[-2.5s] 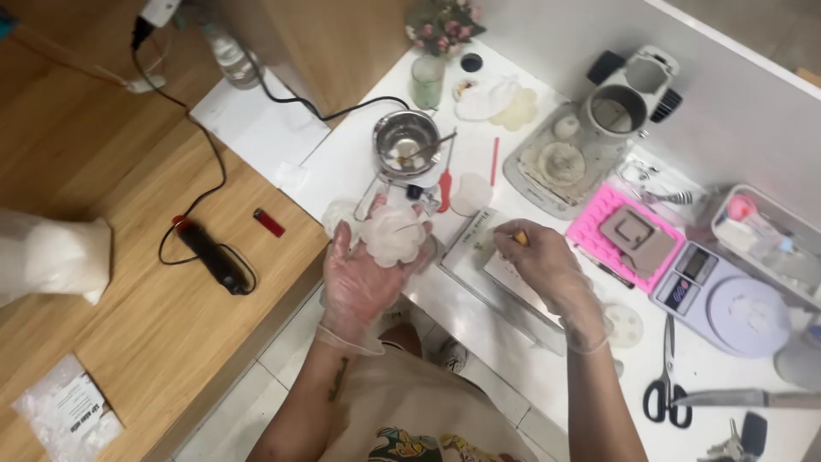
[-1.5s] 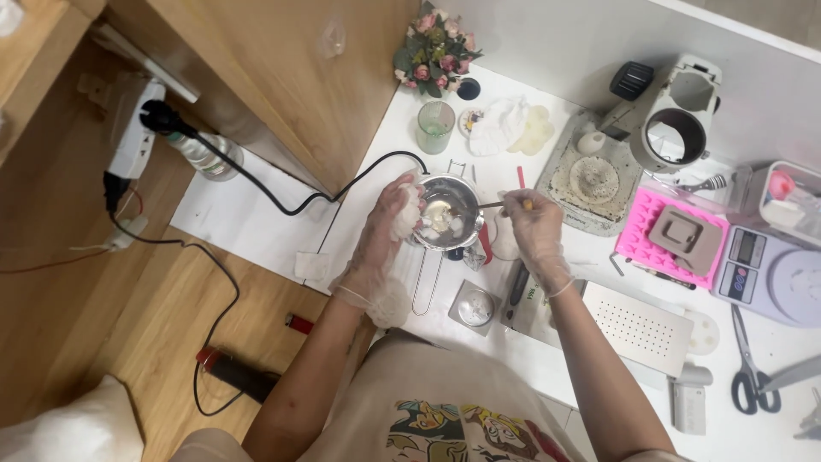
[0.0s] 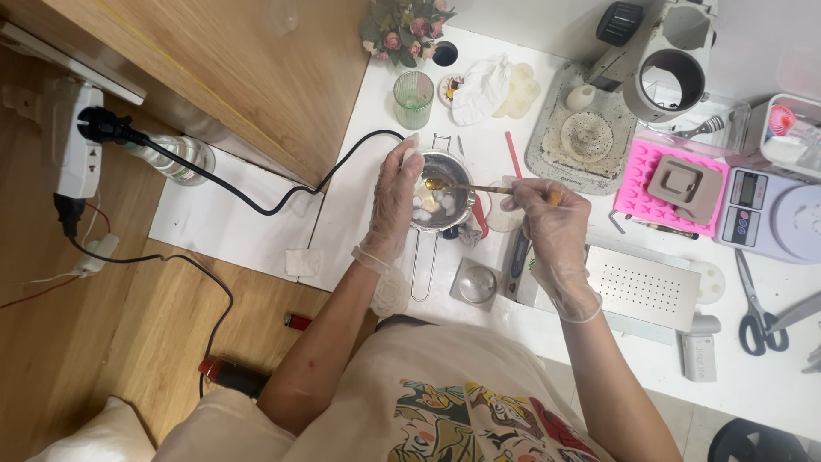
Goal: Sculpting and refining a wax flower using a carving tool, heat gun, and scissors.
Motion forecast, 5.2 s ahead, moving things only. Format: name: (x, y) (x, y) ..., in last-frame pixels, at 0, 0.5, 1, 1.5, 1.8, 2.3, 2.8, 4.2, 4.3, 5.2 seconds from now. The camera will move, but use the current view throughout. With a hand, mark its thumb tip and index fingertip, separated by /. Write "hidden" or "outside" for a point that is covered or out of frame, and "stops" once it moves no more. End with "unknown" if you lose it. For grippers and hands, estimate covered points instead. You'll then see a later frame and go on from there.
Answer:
wooden-handled carving tool: (553, 198) (547, 204) (540, 201) (502, 187) (544, 188) (538, 197) (541, 208) (540, 195) (537, 197) hidden
gold spoon: (472, 187) (471, 183) (476, 186) (452, 188) (467, 178) (464, 184) (471, 191) (464, 183) (462, 184) (445, 190)
left hand: (415, 155)/(414, 142) (415, 155)/(413, 139) (409, 154)/(407, 140) (402, 157)/(397, 142) (405, 156)/(399, 142) (415, 157)/(408, 143) (414, 155)/(407, 141) (413, 157)/(403, 143) (414, 157)/(405, 143) (395, 153)/(394, 139)
right hand: (519, 188)/(512, 186) (514, 190)/(511, 184) (513, 190)/(510, 184) (480, 185)/(474, 182) (512, 181)/(505, 178) (505, 186)/(499, 185) (512, 197)/(509, 192) (506, 186)/(498, 185) (504, 189)/(497, 186) (489, 190)/(502, 167)

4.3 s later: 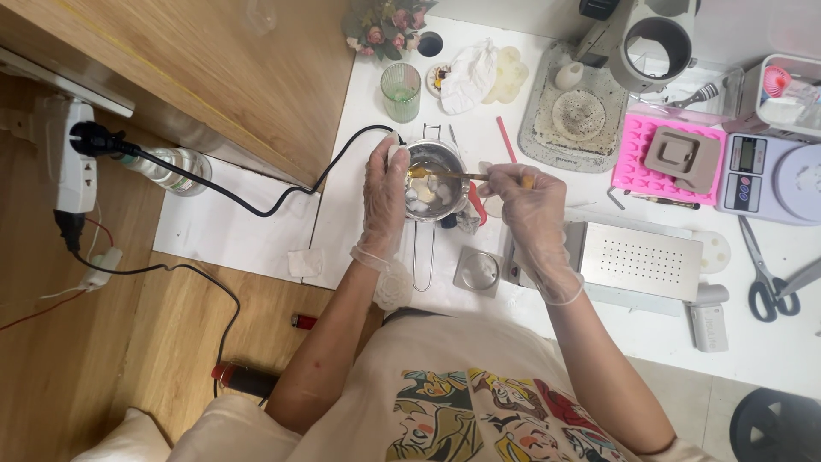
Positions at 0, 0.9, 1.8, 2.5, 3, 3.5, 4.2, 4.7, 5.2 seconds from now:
white wax flower: (394, 153) (383, 148) (382, 141) (536, 218) (623, 246) (646, 251) (647, 264) (647, 266) (642, 270)
wooden-handled carving tool: (527, 181) hidden hidden (701, 308) (795, 306) (736, 280) (706, 275) (700, 274) (693, 266)
gold spoon: (453, 175) (439, 182) stops
left hand: (401, 151)/(392, 138) (382, 148)/(381, 135) (382, 142)/(381, 127) (529, 181)/(552, 189) (639, 238)/(613, 221) (627, 241)/(640, 228) (663, 263)/(650, 256) (660, 271)/(658, 262) (648, 267)/(650, 260)
right hand: (494, 176)/(487, 173) (481, 178)/(492, 154) (527, 198)/(522, 190) (781, 273)/(717, 287) outside/(799, 297) (764, 275)/(746, 274) (725, 273)/(705, 268) (726, 272)/(702, 269) (683, 284)/(683, 258)

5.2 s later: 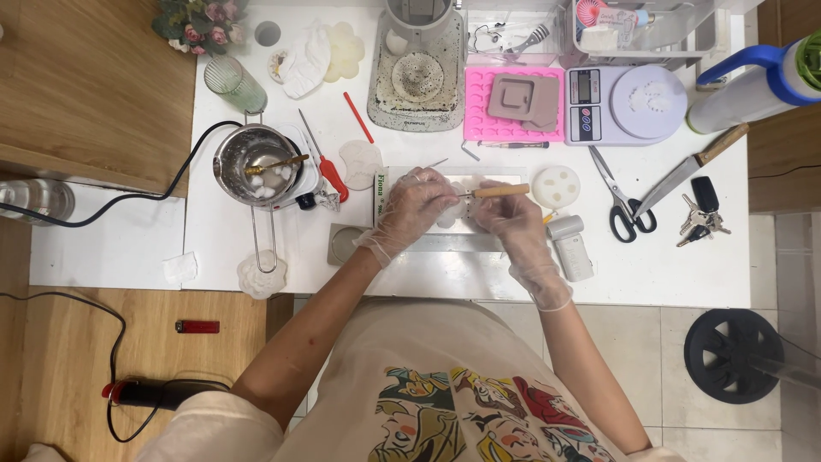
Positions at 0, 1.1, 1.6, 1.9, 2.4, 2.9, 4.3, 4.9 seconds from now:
left hand: (454, 202)/(456, 195) (455, 204)/(453, 189) (454, 205)/(475, 185) (455, 205)/(454, 202) (457, 214)/(443, 205) (458, 203)/(455, 195) (453, 211)/(451, 195) (453, 205)/(448, 190)
right hand: (478, 210)/(480, 187) (488, 194)/(485, 190) (493, 198)/(489, 194) (496, 199)/(491, 196) (498, 206)/(494, 198) stops

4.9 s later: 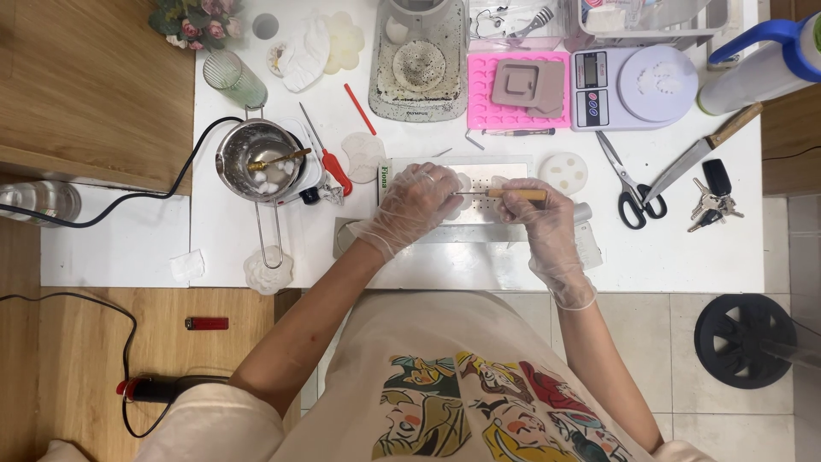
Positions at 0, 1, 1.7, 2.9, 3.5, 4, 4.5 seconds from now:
right hand: (508, 196)/(505, 188) (506, 197)/(503, 190) (510, 199)/(506, 192) (511, 182)/(507, 184) stops

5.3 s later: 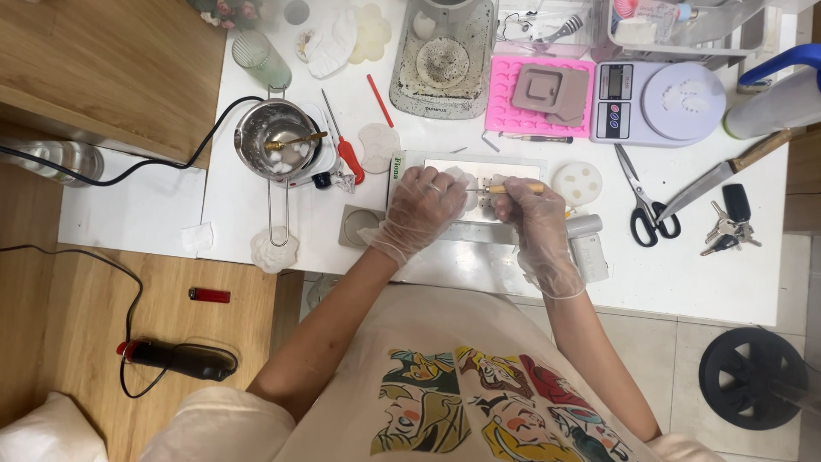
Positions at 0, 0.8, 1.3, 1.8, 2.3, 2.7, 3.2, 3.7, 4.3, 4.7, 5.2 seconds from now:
left hand: (462, 193)/(460, 183) (461, 195)/(458, 187) (463, 191)/(451, 189) (463, 206)/(459, 183) (456, 195)/(455, 190) (455, 194)/(450, 194) (457, 189)/(446, 190) (449, 182)/(441, 183) (450, 180)/(442, 180) (453, 190)/(462, 180) (455, 192)/(455, 188)
right hand: (511, 183)/(505, 186) (508, 182)/(504, 187) (508, 182)/(504, 186) (509, 179)/(505, 185) (504, 186)/(503, 182) (499, 198)/(496, 190) (499, 199)/(496, 192) (500, 188)/(492, 189) (492, 199)/(491, 190) (492, 201)/(489, 193) (490, 204)/(485, 198)

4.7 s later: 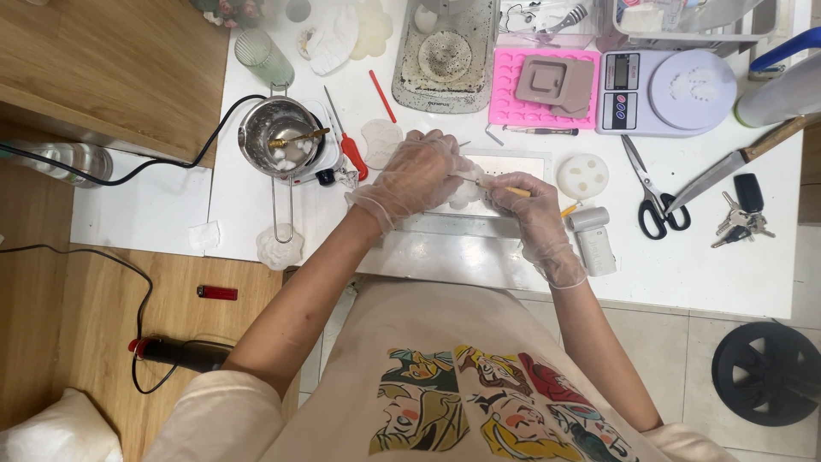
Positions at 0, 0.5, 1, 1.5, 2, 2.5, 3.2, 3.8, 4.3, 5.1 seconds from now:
white wax flower: (462, 181) (461, 184) (464, 183) (463, 182) (463, 183) (464, 182) (463, 183) (453, 174) (443, 177) (389, 69)
wooden-handled carving tool: (494, 186) (494, 188) (494, 187) (494, 186) (493, 186) (494, 186) (521, 190) (559, 179) (478, 169) (481, 53)
left hand: (456, 183)/(465, 173) (458, 185)/(458, 180) (455, 185)/(457, 182) (454, 185)/(458, 180) (457, 181)/(460, 176) (463, 181)/(465, 180) (461, 175)/(475, 163) (405, 181)/(403, 169) (418, 174)/(424, 179) (312, 49)/(369, 7)
right hand: (496, 193)/(492, 185) (493, 196)/(488, 190) (497, 195)/(490, 187) (495, 197)/(489, 188) (493, 196)/(488, 189) (493, 194)/(486, 188) (531, 199)/(525, 191) (567, 156)/(559, 165) (469, 190)/(461, 163) (441, 73)/(430, 57)

